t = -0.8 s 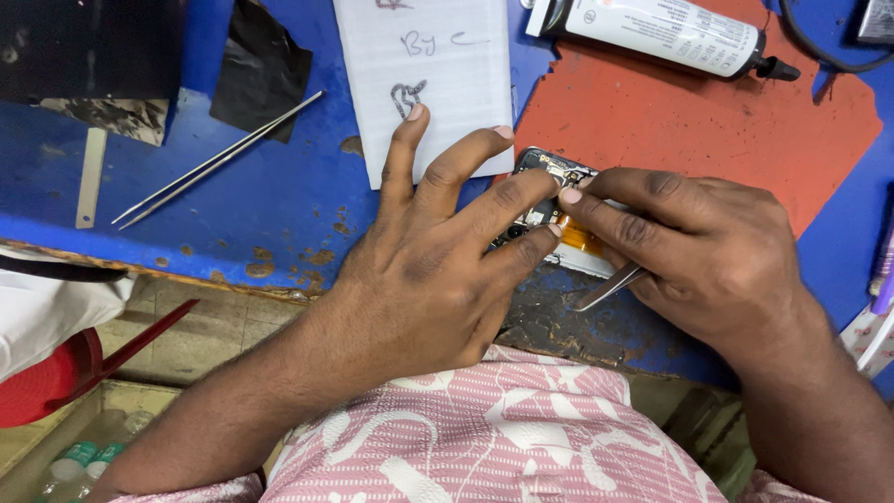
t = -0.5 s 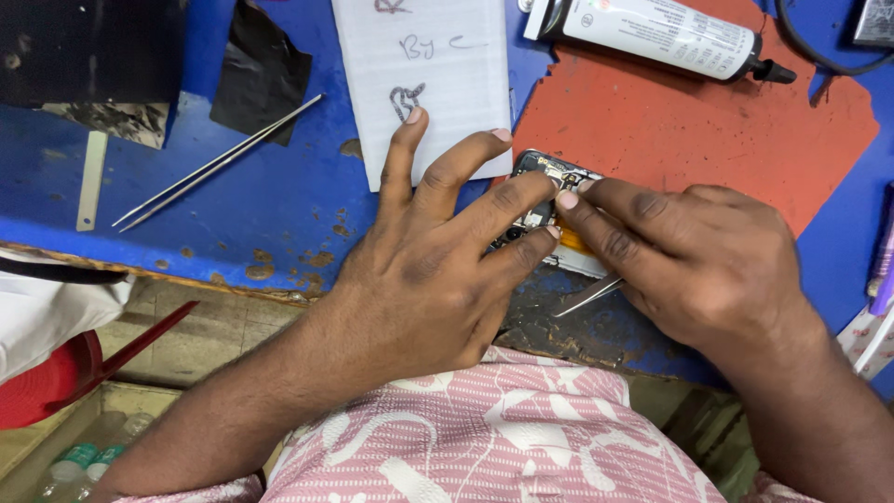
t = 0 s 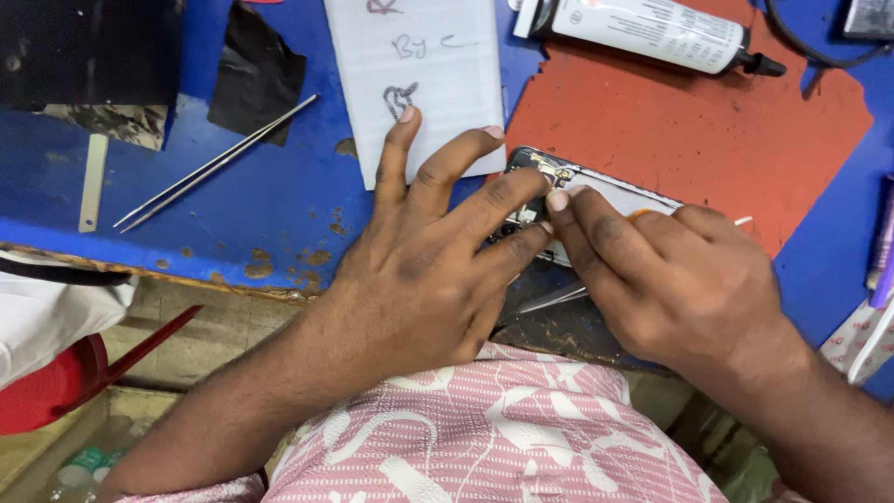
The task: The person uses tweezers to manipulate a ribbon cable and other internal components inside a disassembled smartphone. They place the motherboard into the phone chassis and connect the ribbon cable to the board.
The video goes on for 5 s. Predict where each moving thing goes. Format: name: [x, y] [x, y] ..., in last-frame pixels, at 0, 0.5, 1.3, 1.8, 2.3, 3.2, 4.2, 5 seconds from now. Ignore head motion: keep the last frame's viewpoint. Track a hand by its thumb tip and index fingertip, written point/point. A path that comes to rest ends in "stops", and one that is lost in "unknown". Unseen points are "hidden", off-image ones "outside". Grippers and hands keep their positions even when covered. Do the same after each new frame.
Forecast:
curved metal tweezers: [578, 292] [620, 267] [610, 273] [568, 296] [782, 276] [787, 247] stops
left hand: [503, 269]/[535, 239] [503, 273]/[533, 243] [501, 271]/[530, 241] [498, 276]/[538, 239] [494, 276]/[542, 240] [545, 296]/[566, 209] [538, 292]/[566, 213] [538, 283]/[555, 212]
right hand: [583, 235]/[563, 194] [574, 225]/[575, 192] [583, 224]/[562, 198] [583, 246]/[560, 204] [743, 240]/[764, 234] [575, 304]/[601, 218] [640, 275]/[661, 238] [611, 286]/[625, 228]

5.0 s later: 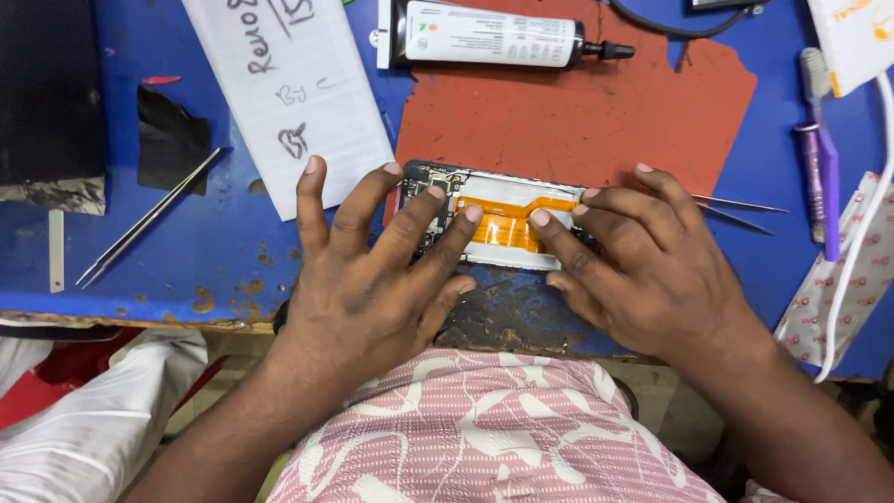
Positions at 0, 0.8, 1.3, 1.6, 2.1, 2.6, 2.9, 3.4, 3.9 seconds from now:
black phone battery: [724, 3] [771, 71] [819, 140] [602, 286] [545, 312] [549, 261] [520, 239] [511, 222] [506, 216]
left hand: [470, 291]/[466, 223] [469, 300]/[467, 223] [474, 308]/[467, 226] [530, 314]/[529, 260] [495, 293]/[488, 304] [443, 282]/[443, 246] [443, 270]/[443, 228] [436, 279]/[454, 234] [442, 285]/[457, 236]

